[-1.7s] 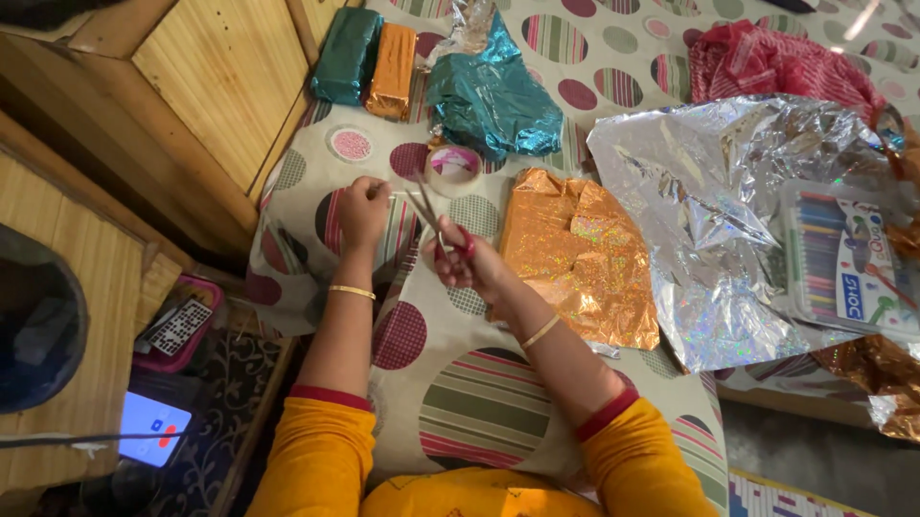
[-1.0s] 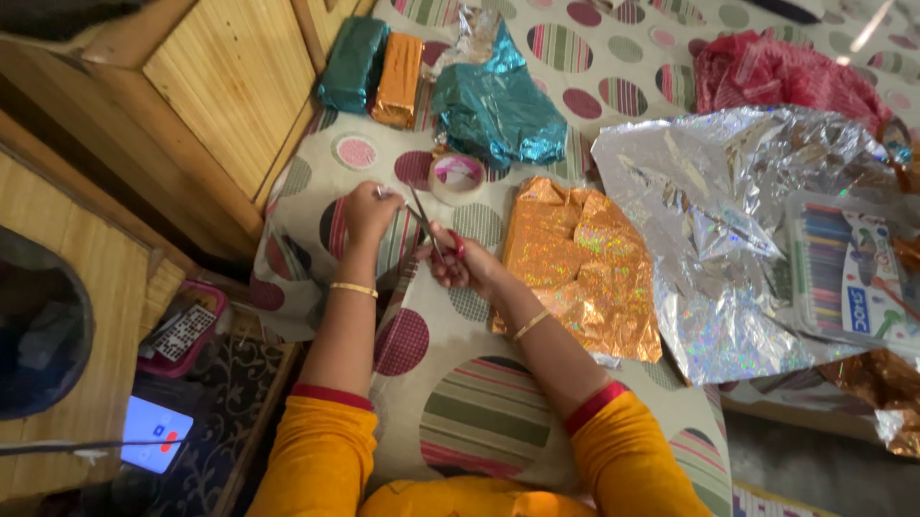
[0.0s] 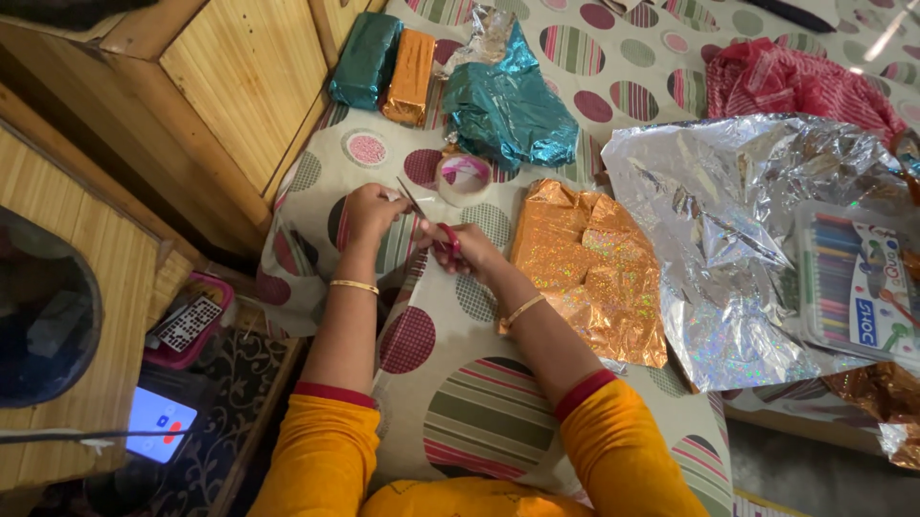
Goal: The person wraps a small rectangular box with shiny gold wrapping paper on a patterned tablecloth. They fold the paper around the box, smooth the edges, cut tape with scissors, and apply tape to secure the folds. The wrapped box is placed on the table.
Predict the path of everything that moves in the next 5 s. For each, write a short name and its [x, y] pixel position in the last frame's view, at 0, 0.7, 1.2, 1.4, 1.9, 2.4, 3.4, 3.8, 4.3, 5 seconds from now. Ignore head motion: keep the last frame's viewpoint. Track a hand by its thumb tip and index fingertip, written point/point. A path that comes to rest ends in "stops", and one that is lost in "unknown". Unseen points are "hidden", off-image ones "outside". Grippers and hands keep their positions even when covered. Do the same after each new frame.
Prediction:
red-handled scissors: [430, 223] [431, 216] [428, 221] [429, 222] [431, 222] [421, 230] [445, 245] stops
strip of clear tape: [413, 200] [413, 199] [410, 197] [413, 195] [415, 197] [395, 207] [544, 317] [553, 298] [562, 289] [548, 291]
left hand: [409, 201]/[397, 201] [403, 202]/[400, 203] [404, 203]/[400, 203] [404, 202]/[401, 203] [405, 209]/[403, 208] [388, 199]/[388, 200] [538, 321]/[539, 311] [525, 306]/[523, 284] [540, 300]/[537, 298] [520, 286]/[512, 279]
right hand: [427, 221]/[424, 248] [431, 213]/[424, 240] [426, 220]/[424, 244] [424, 225]/[424, 245] [426, 222]/[426, 246] [413, 244]/[433, 246] [545, 324]/[549, 327] [654, 339]/[658, 338] [592, 270]/[591, 274] [594, 283]/[593, 283]

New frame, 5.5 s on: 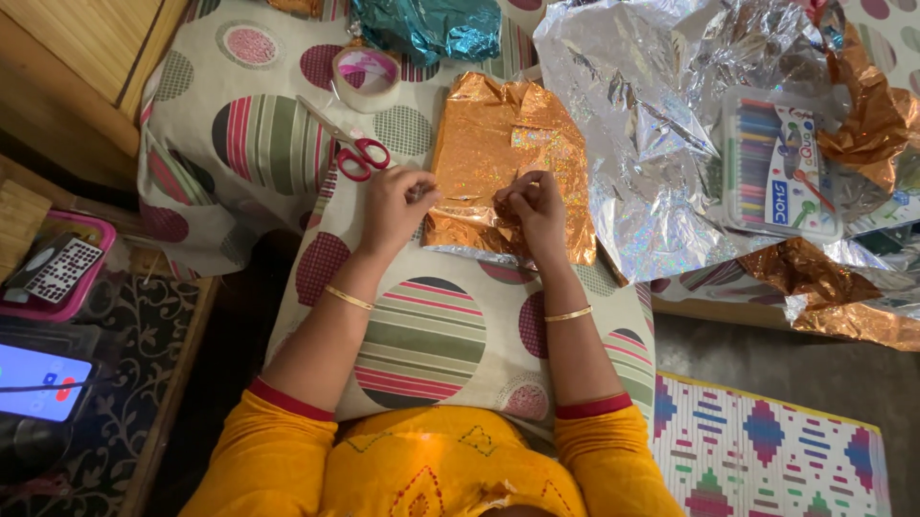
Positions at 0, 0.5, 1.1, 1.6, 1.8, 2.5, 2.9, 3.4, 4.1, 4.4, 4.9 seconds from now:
left hand: [439, 195]/[431, 181] [443, 200]/[434, 186] [441, 199]/[442, 192] [442, 201]/[443, 194] [442, 201]/[443, 196] [441, 202]/[442, 197] [442, 201]/[441, 196] [442, 202]/[444, 197] [442, 203]/[444, 191] [444, 203]/[446, 184] [479, 234]/[468, 212]
right hand: [513, 194]/[520, 184] [510, 193]/[514, 191] [485, 189]/[485, 199] [470, 194]/[483, 202] [468, 196]/[484, 202] [463, 202]/[485, 207] [465, 207]/[500, 206] [461, 223]/[466, 191] [436, 241]/[456, 190] [489, 218]/[515, 185] [496, 217]/[502, 198]

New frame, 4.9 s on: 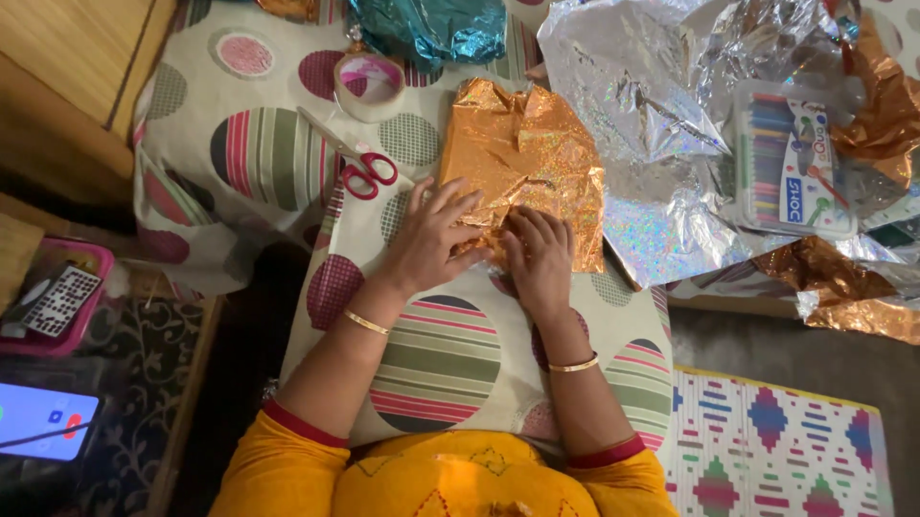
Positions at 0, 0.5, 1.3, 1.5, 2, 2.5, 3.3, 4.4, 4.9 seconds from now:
box in shiny gold wrapping paper: [520, 177] [520, 172] [517, 172] [517, 172] [518, 172] [517, 173] [519, 174] [533, 179] [573, 132]
left hand: [494, 257]/[480, 232] [486, 249]/[481, 209] [483, 247]/[481, 208] [486, 246]/[474, 209] [484, 245]/[473, 209] [448, 211]/[463, 192] [442, 205]/[459, 193] [487, 164]/[487, 170] [498, 183]/[505, 173]
right hand: [510, 237]/[515, 216] [524, 226]/[526, 211] [518, 226]/[517, 213] [516, 227]/[514, 215] [518, 228]/[515, 214] [526, 228]/[517, 215] [527, 230]/[516, 217] [452, 337]/[457, 322] [593, 309]/[558, 245]

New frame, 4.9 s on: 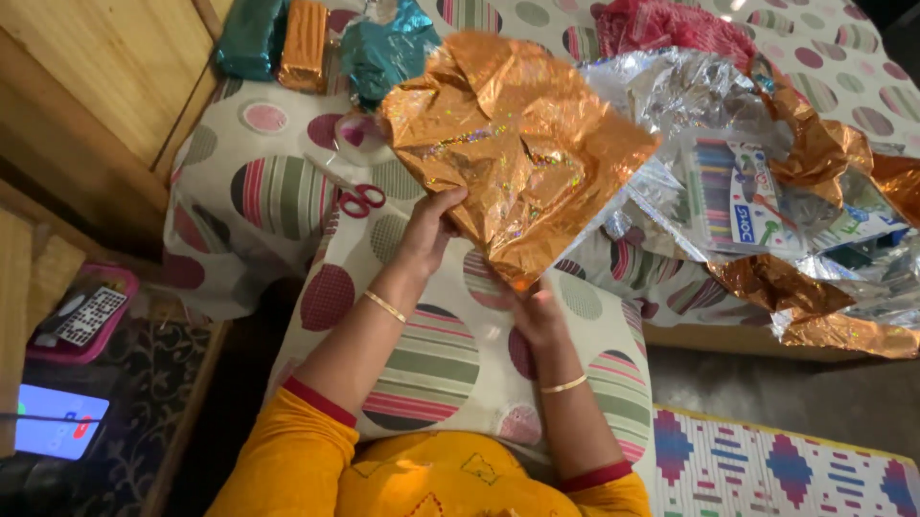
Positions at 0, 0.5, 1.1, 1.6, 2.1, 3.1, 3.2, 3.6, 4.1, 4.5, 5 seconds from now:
box in shiny gold wrapping paper: [515, 155] [534, 201] [482, 206] [474, 211] [483, 212] [487, 220] [488, 220] [495, 218] [495, 163] [460, 203] [464, 205]
left hand: [456, 195]/[464, 191] [488, 254]/[485, 222] [435, 213]/[430, 194] [419, 206]/[422, 196] [425, 195]/[429, 192] [435, 189]/[439, 180] [431, 182]/[440, 184] [436, 183]/[425, 180] [431, 151]/[440, 136] [369, 228]/[413, 219] [450, 250]/[454, 226]
right hand: [543, 295]/[515, 249] [568, 231]/[579, 213] [523, 217]/[527, 198] [535, 191]/[528, 187] [543, 197]/[541, 186] [555, 207]/[556, 197] [556, 208]/[559, 198] [555, 219]/[556, 199] [559, 196]/[565, 180] [534, 261]/[520, 242] [548, 263]/[541, 240]

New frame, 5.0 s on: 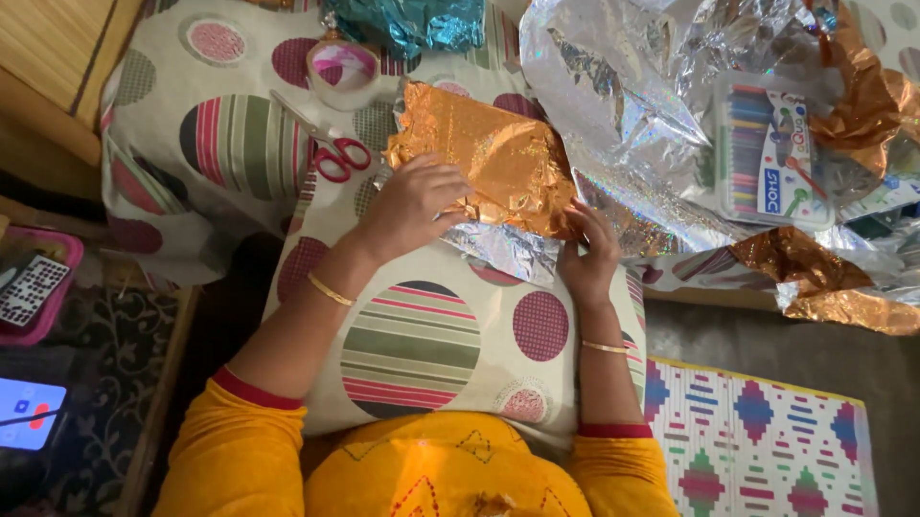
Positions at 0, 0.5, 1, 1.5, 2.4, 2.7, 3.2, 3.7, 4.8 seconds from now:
left hand: [465, 221]/[471, 192] [447, 213]/[463, 185] [437, 215]/[429, 194] [446, 244]/[436, 210] [415, 232]/[415, 231] [416, 232]/[416, 232] [412, 235]/[410, 238] [437, 197]/[461, 165] [408, 214]/[418, 210]
right hand: [573, 233]/[568, 208] [574, 218]/[570, 211] [574, 222]/[566, 209] [490, 238]/[482, 215] [467, 201]/[465, 197] [465, 195]/[464, 195] [507, 169]/[509, 167] [482, 186]/[492, 169] [481, 247]/[473, 237]

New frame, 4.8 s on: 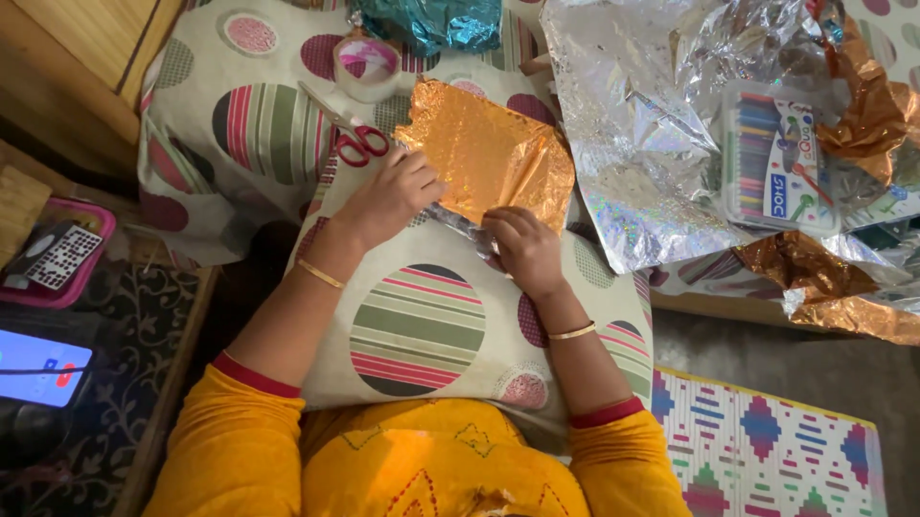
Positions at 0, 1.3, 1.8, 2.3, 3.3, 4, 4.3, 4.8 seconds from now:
left hand: [425, 197]/[436, 193] [512, 191]/[510, 143] [513, 204]/[511, 143] [486, 181]/[493, 142] [447, 234]/[465, 177] [436, 206]/[448, 196] [451, 191]/[463, 177] [461, 188]/[478, 161]
right hand: [494, 233]/[487, 223] [538, 223]/[556, 202] [533, 209]/[539, 184] [523, 222]/[527, 190] [466, 260]/[466, 234] [476, 253]/[490, 220] [494, 246]/[495, 217] [498, 244]/[502, 217]

